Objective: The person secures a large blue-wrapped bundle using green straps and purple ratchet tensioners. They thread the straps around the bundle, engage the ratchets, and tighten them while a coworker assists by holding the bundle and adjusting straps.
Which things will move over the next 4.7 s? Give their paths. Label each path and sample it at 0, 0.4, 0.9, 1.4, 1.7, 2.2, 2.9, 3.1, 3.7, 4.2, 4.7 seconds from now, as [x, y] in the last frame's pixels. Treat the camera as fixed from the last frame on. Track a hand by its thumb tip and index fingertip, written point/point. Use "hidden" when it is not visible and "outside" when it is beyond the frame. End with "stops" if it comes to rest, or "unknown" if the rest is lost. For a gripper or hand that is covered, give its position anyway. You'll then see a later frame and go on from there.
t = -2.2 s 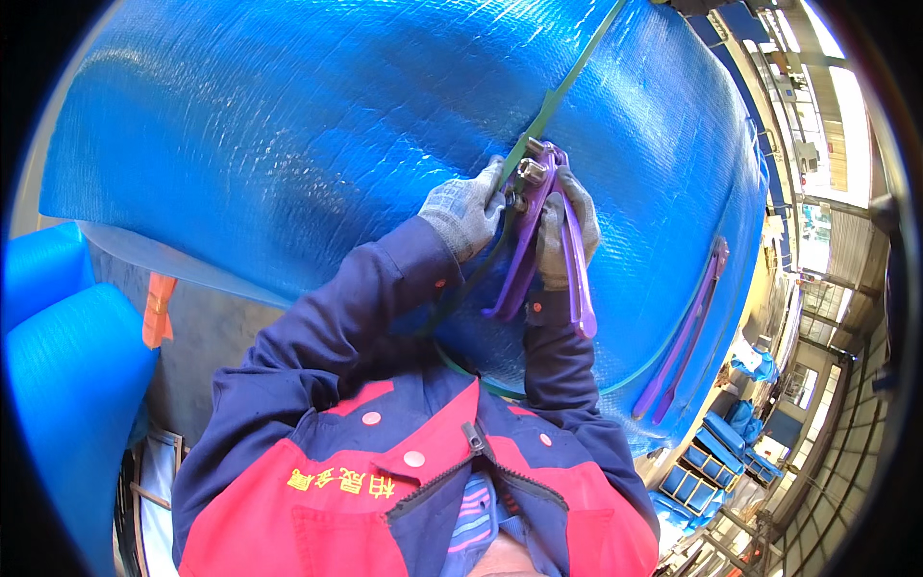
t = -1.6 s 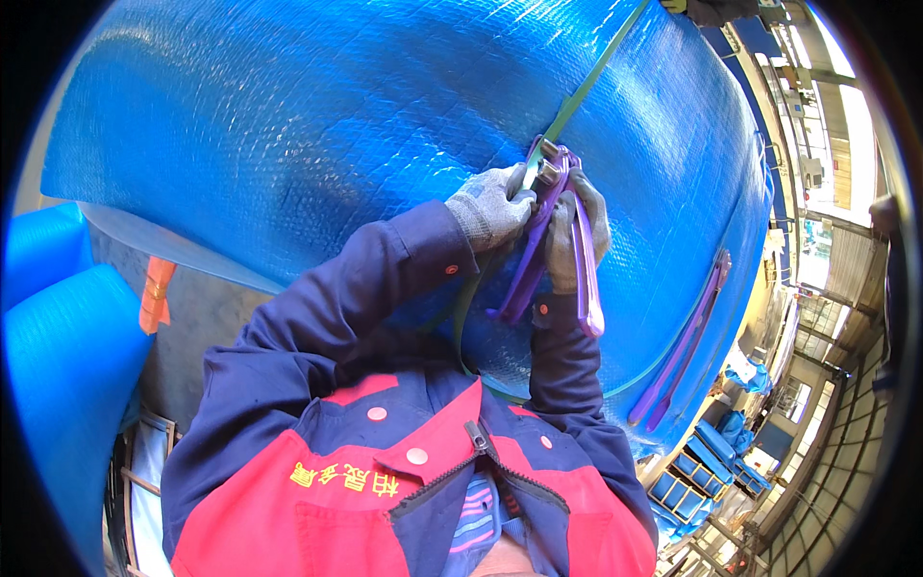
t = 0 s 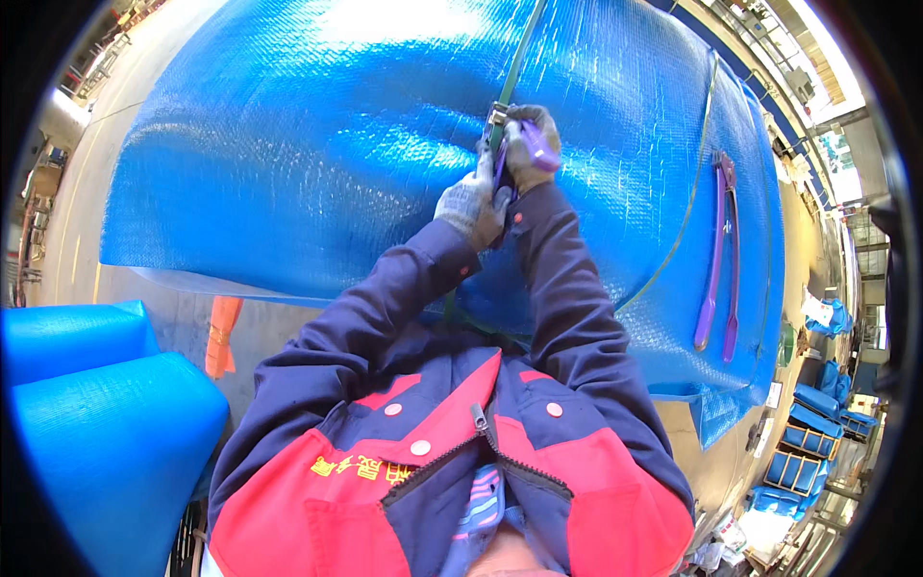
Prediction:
purple ratchet strap tensioner: [513, 144] [507, 150] [508, 145] [503, 157] [503, 168] [505, 170] [505, 170] [505, 170] [505, 170] [506, 167] [512, 151]
green plastic strap: [512, 84] [513, 81] [514, 84] [487, 144] [510, 95] [510, 95] [510, 95] [510, 95] [510, 95] [479, 181] [518, 87]
left hand: [498, 196]/[475, 148] [497, 201]/[476, 152] [496, 198]/[473, 142] [500, 202]/[467, 142] [487, 193]/[469, 130] [488, 94]/[495, 71] [446, 205]/[463, 160] [435, 217]/[453, 163] [452, 275]/[452, 247] [465, 240]/[469, 234] [477, 234]/[465, 189]
right hand: [507, 125]/[510, 122] [489, 151]/[503, 140] [515, 89]/[524, 87] [496, 90]/[508, 87] [532, 148]/[518, 108] [520, 99]/[523, 81] [522, 197]/[528, 156] [516, 241]/[529, 190] [499, 342]/[512, 308] [497, 225]/[498, 226] [503, 223]/[540, 178]

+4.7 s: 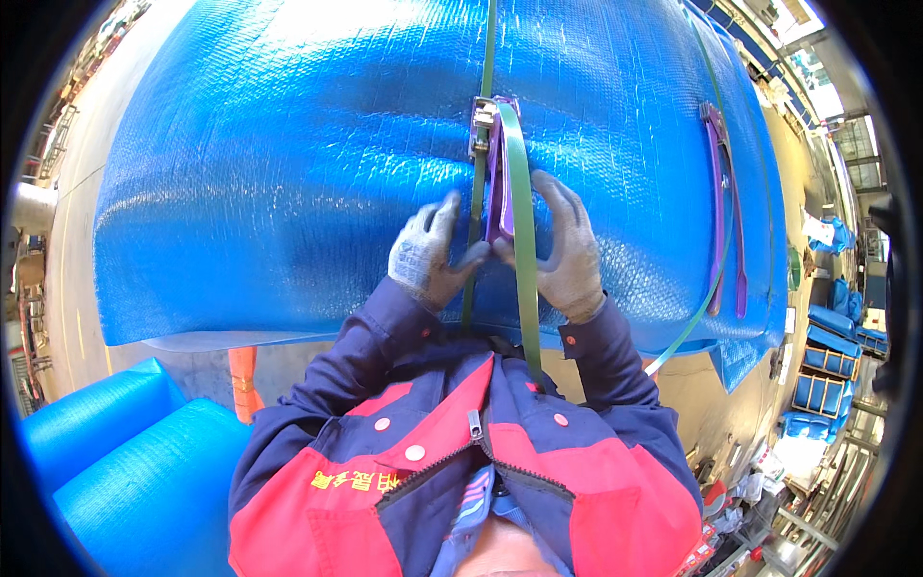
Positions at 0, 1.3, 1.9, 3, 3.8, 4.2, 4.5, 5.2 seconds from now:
purple ratchet strap tensioner: [499, 159] [498, 118] [503, 113] [503, 159] [493, 122] [497, 127] stops
left hand: [477, 245]/[455, 201] [520, 184]/[484, 135] [526, 181]/[483, 130] [454, 223]/[463, 172] [507, 189]/[490, 128] [505, 199]/[490, 139] stops
right hand: [503, 238]/[533, 183] [505, 125]/[516, 115] [524, 48]/[522, 43] [523, 236]/[527, 180] [474, 213]/[487, 133] [465, 171]/[487, 166] [475, 184]/[496, 184] [468, 188]/[489, 179]

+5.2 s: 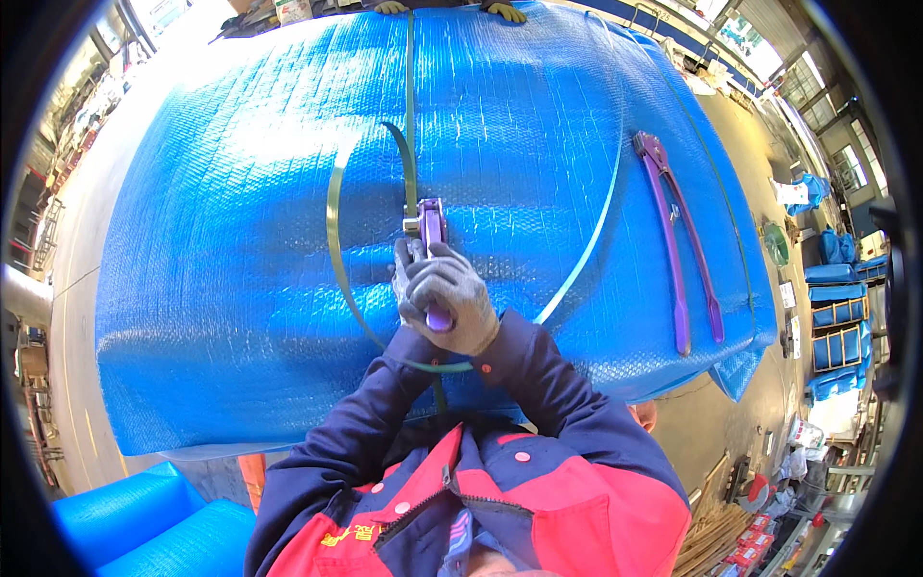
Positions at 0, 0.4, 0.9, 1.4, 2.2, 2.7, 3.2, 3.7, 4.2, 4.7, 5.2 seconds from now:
purple ratchet strap tensioner: [431, 242] [430, 244] [423, 258] [433, 271] stops
long-handled purple crimping pliers: [678, 231] [678, 231] [678, 231] [678, 231] [678, 231] [678, 231] [678, 231] [678, 231] [678, 231] [678, 231] [652, 218]
small metal seal clip: [674, 211] [674, 211] [623, 221] [536, 242] [375, 185] [409, 191] [403, 192] [402, 190] [405, 188] [408, 186] [411, 183]
left hand: [452, 302]/[421, 252] [445, 292]/[416, 242] [441, 285]/[420, 240] [420, 282]/[412, 237] [377, 185]/[378, 176] [408, 186]/[402, 191] [400, 184]/[397, 193] [399, 192]/[391, 191] [415, 187]/[407, 194] [409, 183]/[402, 193] [382, 185]/[378, 187]
right hand: [406, 314]/[421, 304] [407, 340]/[410, 316] [666, 215]/[663, 205] [559, 246]/[550, 234] [424, 173]/[441, 170] [415, 186]/[415, 189] [411, 193]/[408, 193] [408, 192]/[404, 195] [409, 224]/[429, 199] [666, 217]/[711, 212] [661, 220]/[675, 232]

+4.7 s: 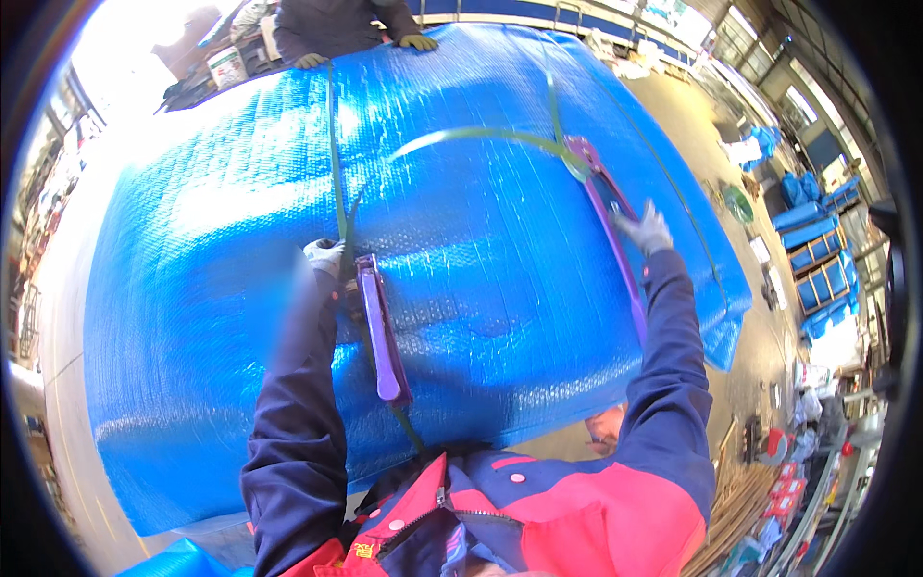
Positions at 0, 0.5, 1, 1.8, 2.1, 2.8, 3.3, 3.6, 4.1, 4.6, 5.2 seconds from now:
long-handled purple crimping pliers: [611, 216] [595, 221] [597, 246] [597, 246] [597, 246] [597, 246] [597, 246] [597, 246] [597, 246] [595, 223] [582, 18]
green plastic strap: [343, 224] [346, 225] [336, 188] [338, 247] [345, 209] [340, 323] [342, 305] [425, 349] [331, 252] stops
left hand: [349, 239]/[344, 250] [322, 247]/[320, 250] [365, 213]/[329, 174] [255, 351]/[249, 333] [338, 337]/[331, 313] [268, 392]/[251, 365] [405, 376]/[383, 350] [402, 378]/[380, 351] [296, 363]/[284, 345] [463, 356]/[443, 306] [489, 162]/[456, 66]
right hand: [607, 217]/[654, 199] [605, 220]/[623, 227] [458, 109]/[489, 31] [398, 148]/[382, 96] [363, 167]/[337, 129] [388, 444]/[384, 426] [432, 392]/[437, 380] [446, 350]/[457, 340] [644, 224]/[648, 219] [616, 225]/[622, 231] [630, 78]/[626, 85]

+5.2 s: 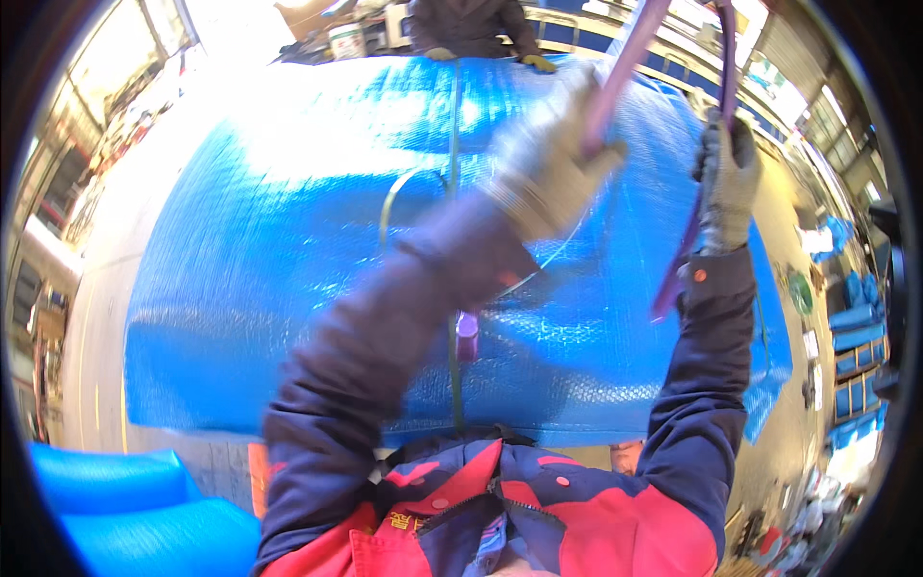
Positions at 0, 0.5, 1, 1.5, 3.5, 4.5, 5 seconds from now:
long-handled purple crimping pliers: [681, 65] [465, 71] [454, 171] [455, 193] [451, 192] [409, 218] [270, 252]
left hand: [606, 152]/[597, 78] [253, 107]/[243, 93] [296, 164]/[289, 146] [301, 168]/[298, 157] [284, 0]/[287, 4] [294, 350]/[321, 345] [246, 330]/[250, 312]
right hand: [713, 120]/[710, 127] [602, 116]/[616, 106] [551, 171]/[565, 163] [552, 191]/[568, 182] [669, 89]/[667, 87] [494, 355]/[490, 350] [265, 312]/[272, 315]

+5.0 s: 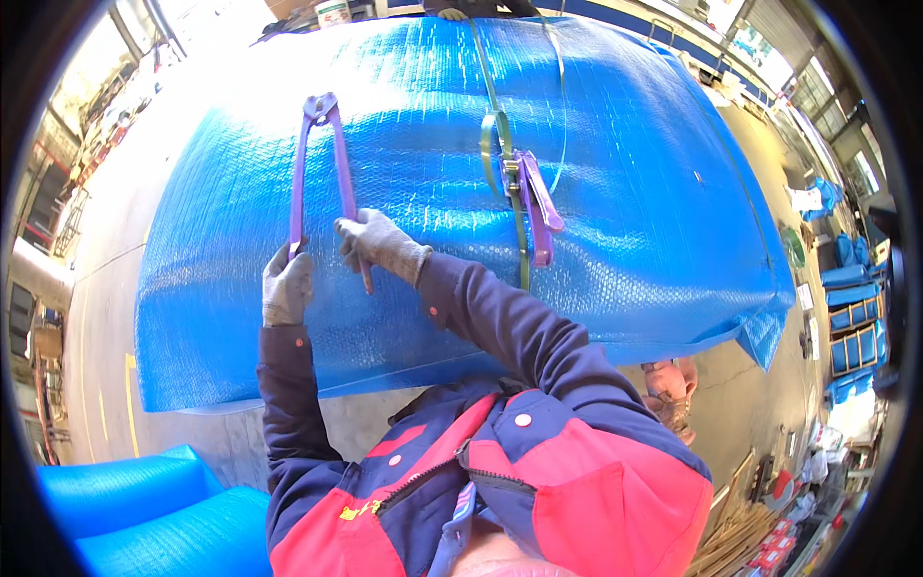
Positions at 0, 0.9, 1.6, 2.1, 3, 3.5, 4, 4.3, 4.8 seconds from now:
purple ratchet strap tensioner: [532, 199] [535, 197] [549, 187] [569, 224] [569, 224] [567, 224] [557, 224] [536, 233] [476, 275]
long-handled purple crimping pliers: [323, 180] [319, 212] stops
green plastic strap: [503, 133] [503, 133] [503, 133] [503, 133] [503, 133] [503, 133] [554, 175] [508, 278] [272, 383]
small metal seal clip: [698, 176] [698, 176] [698, 176] [698, 176] [337, 194] [325, 205] stops
left hand: [305, 256]/[304, 240] [421, 246]/[398, 213] [424, 244]/[401, 213] [405, 244]/[390, 214] [330, 209]/[339, 210] [437, 205]/[424, 198] [586, 261]/[563, 243] [552, 278]/[529, 251] [197, 428]/[186, 406]
right hand: [332, 231]/[335, 237] [522, 206]/[540, 222] [554, 212]/[571, 217] [636, 195]/[621, 209] [602, 158]/[595, 161] [576, 213]/[560, 217] [600, 250]/[571, 236] [606, 284]/[582, 244] [570, 308]/[509, 265]

